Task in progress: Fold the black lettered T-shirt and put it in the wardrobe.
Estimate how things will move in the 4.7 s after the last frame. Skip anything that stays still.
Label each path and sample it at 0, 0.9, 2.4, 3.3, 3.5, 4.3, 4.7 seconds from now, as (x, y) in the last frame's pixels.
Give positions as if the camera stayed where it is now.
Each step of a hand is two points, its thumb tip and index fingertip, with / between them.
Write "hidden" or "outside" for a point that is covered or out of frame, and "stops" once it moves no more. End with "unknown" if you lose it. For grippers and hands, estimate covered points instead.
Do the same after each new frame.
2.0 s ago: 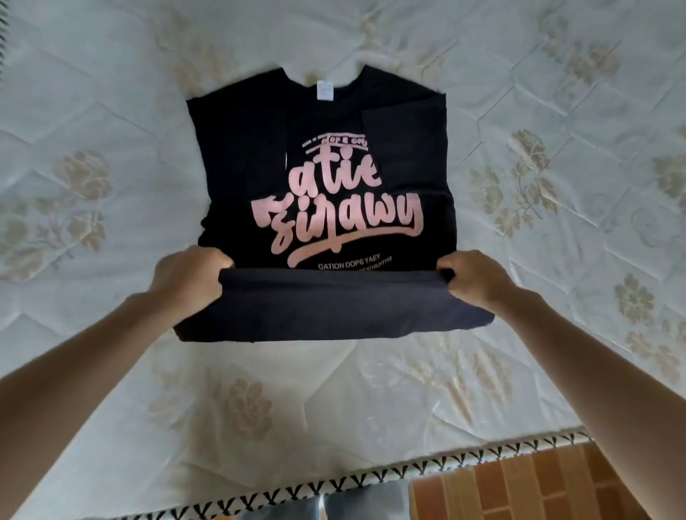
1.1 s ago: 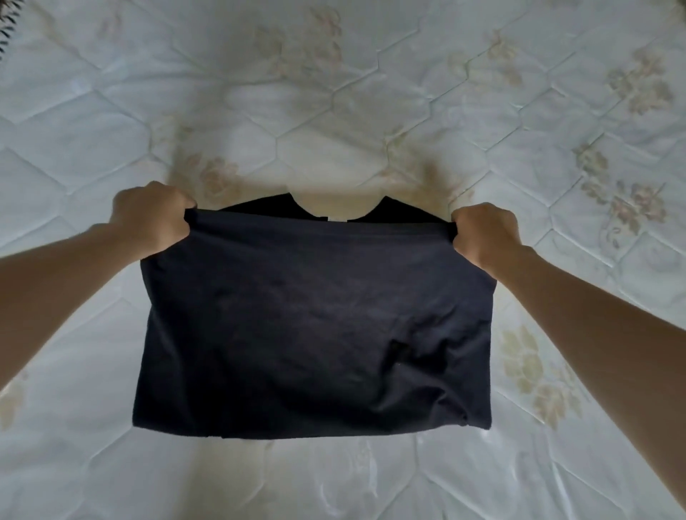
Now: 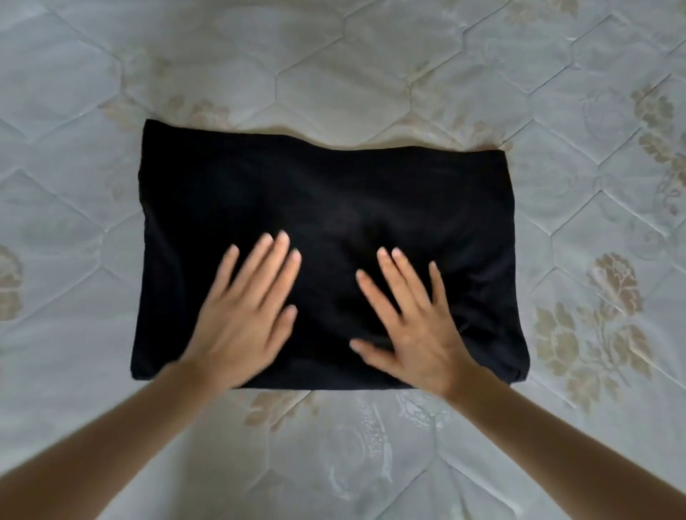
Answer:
black lettered T-shirt: (327, 263) (328, 292) (306, 496) (321, 467) (319, 464) (329, 463) (342, 476)
left hand: (290, 301)/(289, 249) (169, 399)/(188, 354) outside outside outside outside outside
right hand: (354, 330)/(366, 270) (469, 406)/(462, 367) outside outside outside outside outside

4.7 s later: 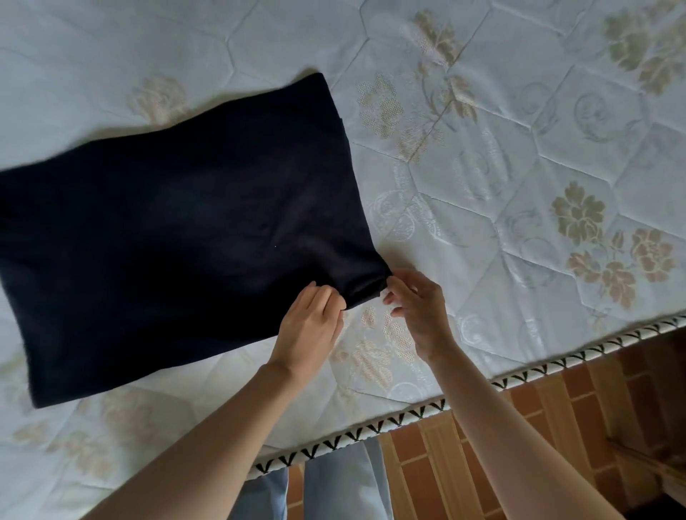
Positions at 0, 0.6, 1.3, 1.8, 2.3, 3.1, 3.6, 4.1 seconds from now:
black lettered T-shirt: (184, 244) (187, 245) (187, 243) (186, 244) (186, 246) (181, 206) (237, 247) (144, 219)
left hand: (333, 303)/(335, 307) (334, 302)/(335, 306) (332, 307)/(332, 306) (353, 291)/(340, 301) (372, 301)/(370, 262) (330, 201)/(365, 176) (318, 182)/(329, 164) (196, 85)/(203, 79)
right hand: (392, 282)/(384, 281) (381, 295)/(380, 290) (389, 295)/(380, 286) (402, 286)/(398, 286) (440, 277)/(425, 265) (351, 230)/(363, 252) (337, 231)/(351, 239) (295, 137)/(321, 146)

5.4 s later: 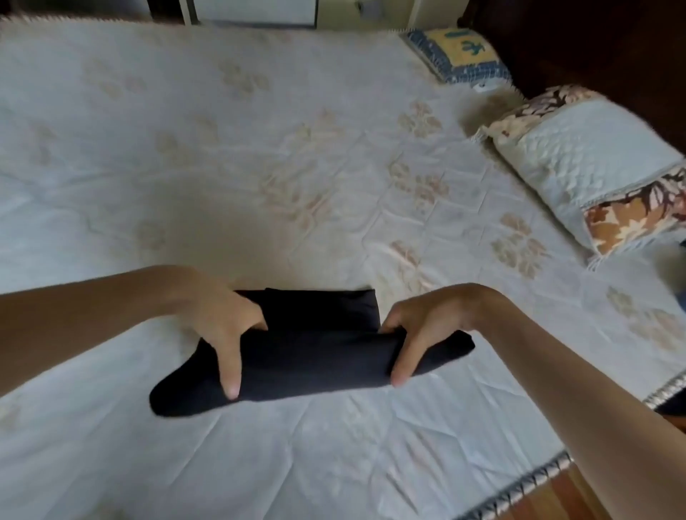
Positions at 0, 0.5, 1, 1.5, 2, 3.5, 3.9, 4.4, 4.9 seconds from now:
black lettered T-shirt: (316, 354) (310, 370) (304, 365) (303, 361) (305, 360) (302, 163) (288, 329) (288, 383) (290, 360)
right hand: (392, 385)/(388, 371) (374, 373)/(384, 362) (348, 316)/(357, 317) (347, 307)/(354, 305) (361, 312)/(378, 309) (352, 170)/(349, 161) (361, 347)/(341, 351) (356, 407)/(353, 407) (328, 327)/(324, 326)

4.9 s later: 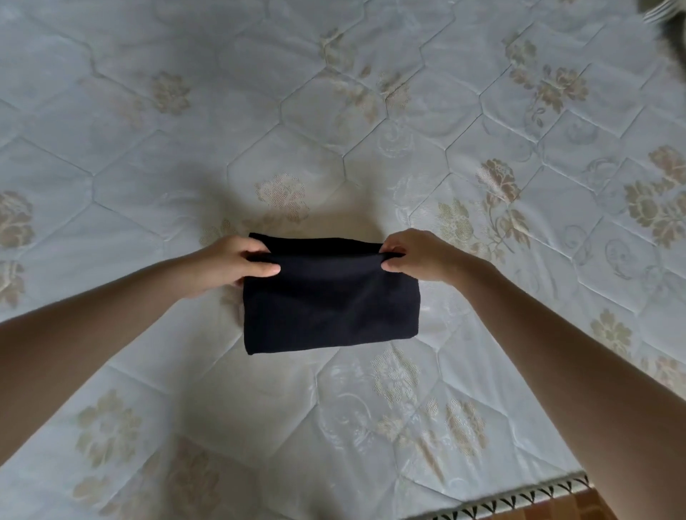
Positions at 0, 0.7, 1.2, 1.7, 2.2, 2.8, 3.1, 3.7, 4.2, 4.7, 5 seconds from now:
black lettered T-shirt: (330, 295) (328, 281) (322, 290) (329, 286) (327, 290) (327, 289) (330, 292) (132, 509) hidden hidden hidden
left hand: (278, 270)/(278, 269) (318, 275)/(326, 258) (287, 253)/(283, 232) (310, 268)/(308, 236) (268, 286)/(252, 259) (270, 265)/(249, 303) (265, 265)/(262, 278) unknown
right hand: (385, 263)/(379, 260) (342, 254)/(337, 242) (351, 258)/(362, 229) (365, 262)/(378, 236) (391, 288)/(399, 260) (375, 264)/(382, 280) (382, 261)/(384, 270) (354, 216)/(389, 278) unknown

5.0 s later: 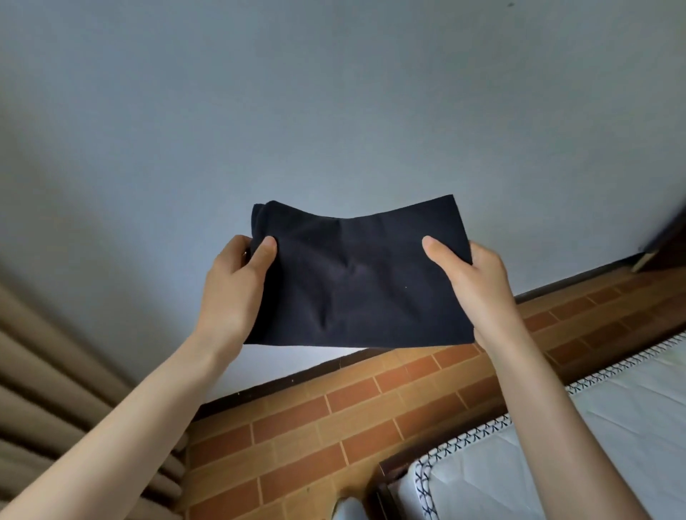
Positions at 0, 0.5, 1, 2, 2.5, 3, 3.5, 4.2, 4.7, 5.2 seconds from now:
black lettered T-shirt: (359, 279) (407, 164) (526, 165) outside outside outside outside outside outside outside
left hand: (269, 235)/(259, 267) (357, 124)/(350, 146) (497, 126)/(484, 142) outside outside outside outside outside outside outside
right hand: (426, 237)/(423, 254) (458, 146)/(455, 150) (584, 154)/(581, 161) outside outside outside outside outside outside outside

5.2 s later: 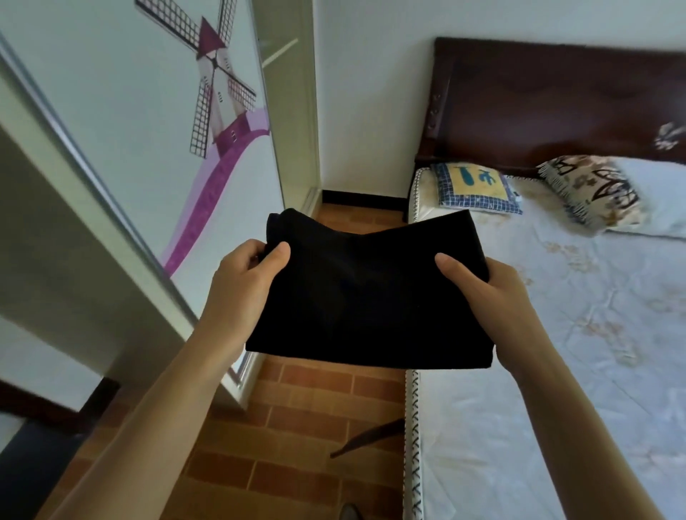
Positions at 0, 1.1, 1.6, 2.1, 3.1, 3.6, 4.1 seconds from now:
black lettered T-shirt: (370, 297) (321, 121) (334, 79) (331, 71) (256, 34) (224, 10) (223, 55)
left hand: (286, 241)/(287, 262) (272, 79)/(276, 91) (297, 42)/(299, 53) (299, 39)/(301, 48) (233, 10)/(238, 12) outside (205, 36)/(205, 43)
right hand: (439, 255)/(435, 273) (342, 86)/(344, 95) (355, 52)/(356, 58) (347, 48)/(348, 54) (262, 13)/(263, 16) outside (226, 28)/(228, 36)

